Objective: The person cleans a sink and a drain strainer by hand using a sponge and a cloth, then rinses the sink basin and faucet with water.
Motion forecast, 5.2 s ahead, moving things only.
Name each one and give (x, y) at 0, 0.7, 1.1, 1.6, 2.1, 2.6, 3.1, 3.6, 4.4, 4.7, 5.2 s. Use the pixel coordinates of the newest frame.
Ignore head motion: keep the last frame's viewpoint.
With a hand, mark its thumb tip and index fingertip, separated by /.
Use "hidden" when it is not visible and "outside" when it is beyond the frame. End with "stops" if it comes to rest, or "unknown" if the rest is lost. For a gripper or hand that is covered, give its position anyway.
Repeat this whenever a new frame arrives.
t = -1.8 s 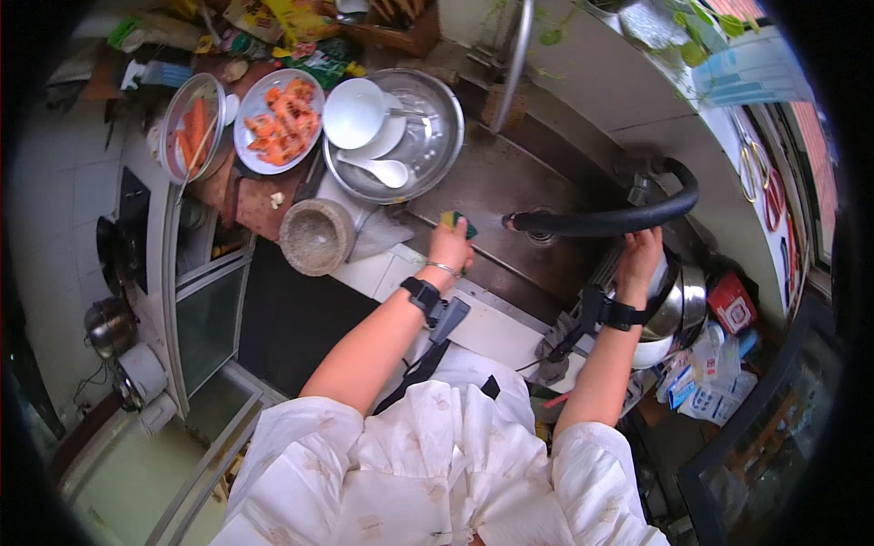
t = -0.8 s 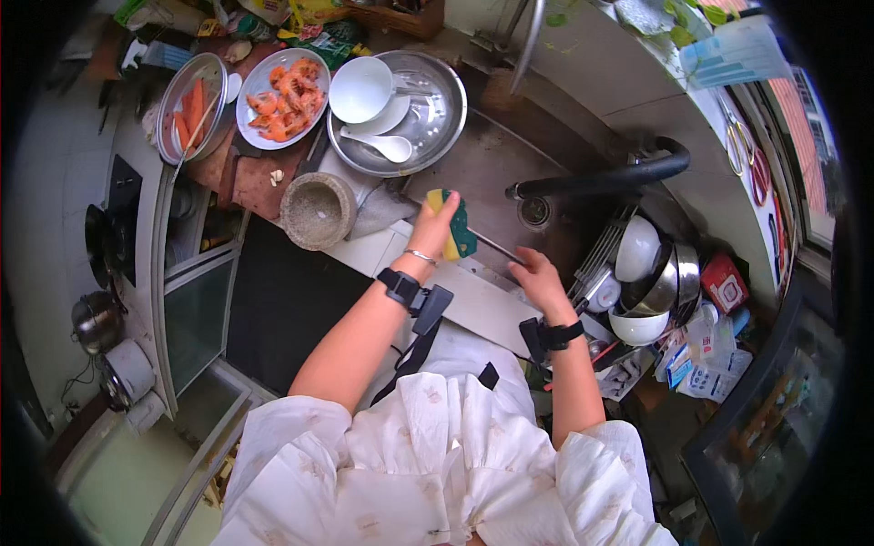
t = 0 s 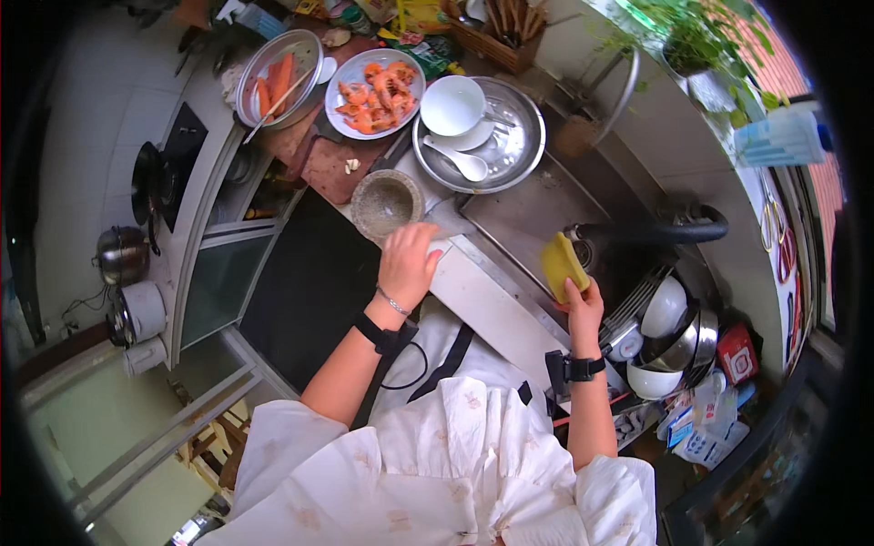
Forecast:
yellow and green sponge: (563, 266) (559, 269) (555, 265) (562, 272) (553, 267) (547, 266) (545, 268) (513, 267) (460, 245) (443, 251) (434, 256)
left hand: (442, 254)/(437, 229) (365, 217)/(358, 205) (334, 231)/(358, 217) (355, 220)/(378, 207) (357, 216)/(376, 206) (353, 219)/(364, 221) (351, 223)/(358, 221) (518, 291)/(524, 235) (465, 260)/(482, 214) (446, 271)/(466, 236) (449, 285)/(466, 249)
right hand: (566, 280)/(568, 275) (564, 284)/(567, 277) (561, 280)/(563, 275) (568, 286)/(571, 279) (558, 281)/(564, 273) (553, 278)/(556, 272) (562, 281)/(555, 276) (529, 282)/(531, 269) (576, 274)/(577, 275) (570, 281)/(570, 283) (559, 270)/(562, 270)

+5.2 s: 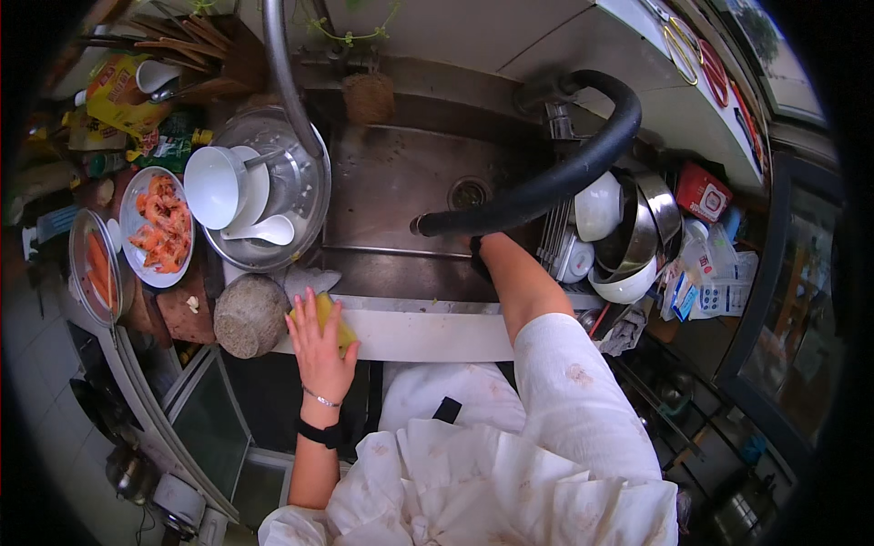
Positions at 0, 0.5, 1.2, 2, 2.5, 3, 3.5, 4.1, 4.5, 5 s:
metal drain strainer: (467, 195) (467, 195) (467, 195) (467, 195) (476, 216) (489, 250) (558, 374) (627, 404) (612, 377) (571, 324)
left hand: (352, 345)/(339, 304) (349, 338)/(337, 307) (343, 337)/(336, 311) (351, 339)/(347, 315) (363, 348)/(359, 326) (412, 251)/(433, 253) (543, 315)/(569, 317) (626, 380)/(630, 379) (596, 352)/(596, 346) (563, 324)/(558, 311)
right hand: (463, 220)/(467, 216) (473, 203)/(487, 194) (490, 215)/(497, 211) (459, 212)/(463, 204) (466, 214)/(467, 206) (480, 269)/(481, 254) (544, 403)/(557, 394) (618, 409)/(630, 403) (602, 374)/(609, 371) (564, 320)/(575, 320)

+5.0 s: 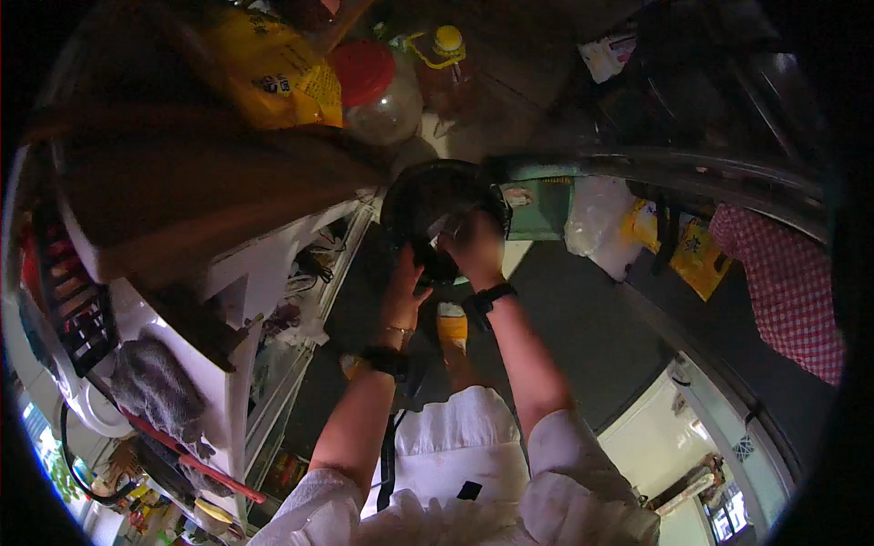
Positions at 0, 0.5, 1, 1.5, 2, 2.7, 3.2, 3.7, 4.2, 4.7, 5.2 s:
metal drain strainer: (452, 235) (452, 248) (447, 243) (426, 270) (469, 250) hidden hidden (152, 469) (193, 376) (176, 388) (176, 388)
left hand: (414, 273)/(408, 253) (409, 275)/(409, 258) (404, 287)/(403, 269) (392, 297)/(393, 274) (397, 324)/(399, 297) outside outside/(147, 542) (181, 523)/(168, 505) (189, 520)/(183, 508) (191, 515)/(185, 503) (196, 523)/(192, 513)
right hand: (445, 236)/(464, 209) (442, 256)/(472, 223) (437, 258)/(462, 223) (411, 286)/(434, 238) (460, 246)/(476, 227) outside outside (165, 446)/(172, 440) (209, 356)/(216, 343) (212, 381)/(217, 369) (165, 428)/(169, 408)

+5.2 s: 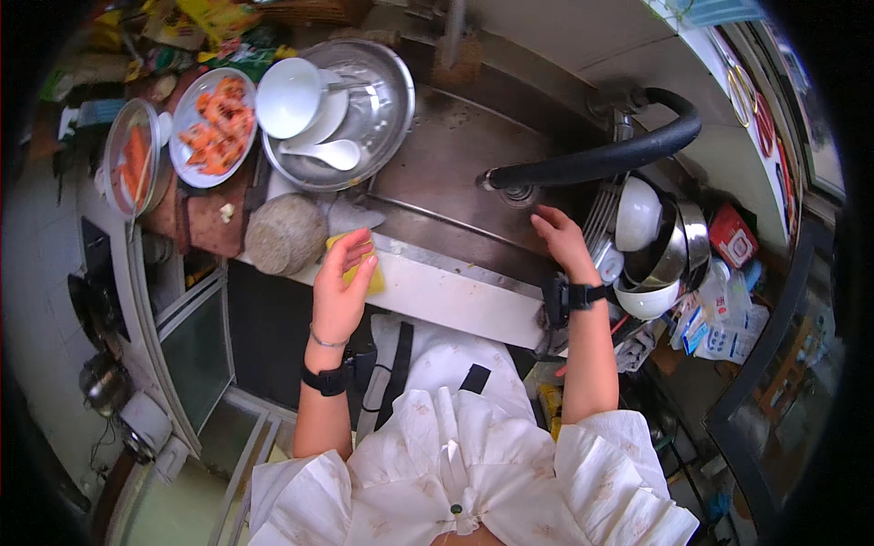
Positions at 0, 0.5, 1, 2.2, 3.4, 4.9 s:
small dark gray cloth: (546, 322) (546, 322) (546, 322) (546, 322) (546, 322) (527, 356)
left hand: (372, 261)/(365, 234) (348, 281)/(340, 257) (350, 281)/(341, 251) (365, 278)/(357, 239) (364, 274)/(361, 234) (520, 379)/(554, 343)
right hand: (534, 219)/(538, 213) (378, 288)/(384, 250) (409, 255)/(425, 224) (473, 293)/(487, 267) (472, 272)/(483, 266) (522, 364)/(530, 344)

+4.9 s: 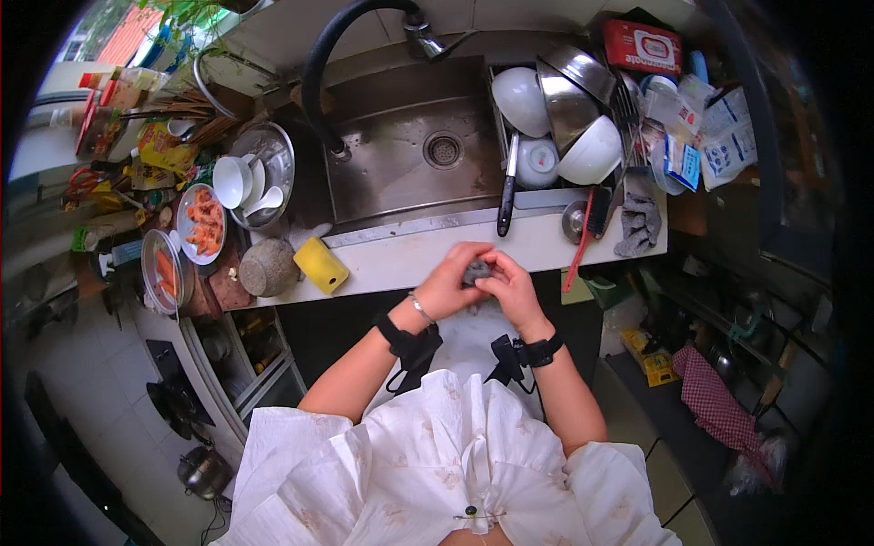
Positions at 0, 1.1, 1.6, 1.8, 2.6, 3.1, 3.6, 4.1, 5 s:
small dark gray cloth: (477, 273) (442, 215) (493, 215) (459, 215) (428, 165) (461, 113) hidden hidden (495, 188)
left hand: (488, 300)/(495, 248) (456, 230)/(460, 210) (493, 239)/(505, 220) (472, 239)/(481, 222) (438, 156)/(430, 135) (459, 118)/(447, 103) (504, 122)/(506, 116) (531, 168)/(535, 164) (491, 197)/(497, 197)
right hand: (479, 284)/(478, 262) (533, 229)/(534, 225) (542, 230)/(543, 224) (541, 229)/(544, 222) (508, 239)/(510, 231) (489, 241)/(494, 233) (486, 249)/(490, 239) (486, 258)/(488, 247) (489, 250)/(493, 239)

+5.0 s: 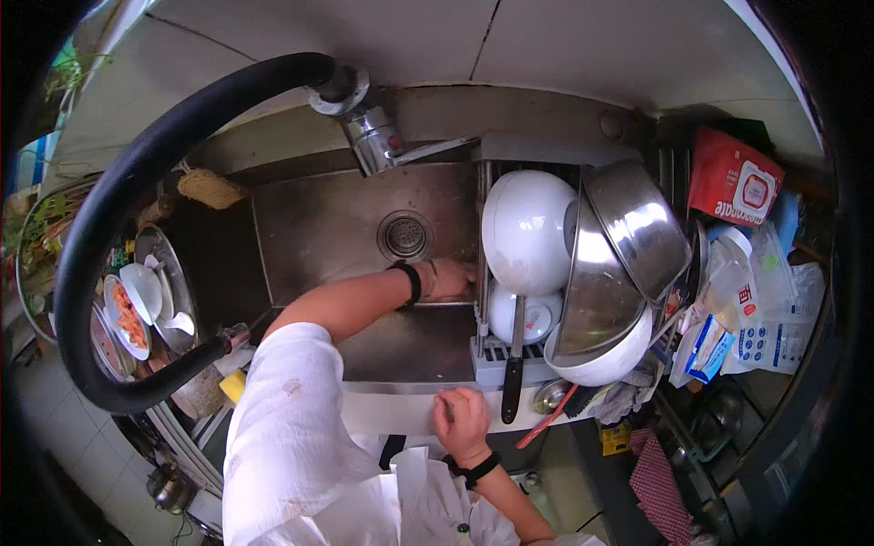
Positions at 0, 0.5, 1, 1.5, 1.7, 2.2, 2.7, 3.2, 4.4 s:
small dark gray cloth: (468, 280) (465, 288) (441, 251) (437, 238) (435, 233) (431, 219) hidden hidden (460, 192)
left hand: (461, 296)/(468, 290) (454, 306)/(460, 304) (434, 268)/(438, 262) (512, 280)/(520, 278) (509, 259)/(518, 255) (435, 240)/(448, 223) (527, 276)/(540, 267) (543, 266)/(553, 256) (464, 206)/(475, 193)

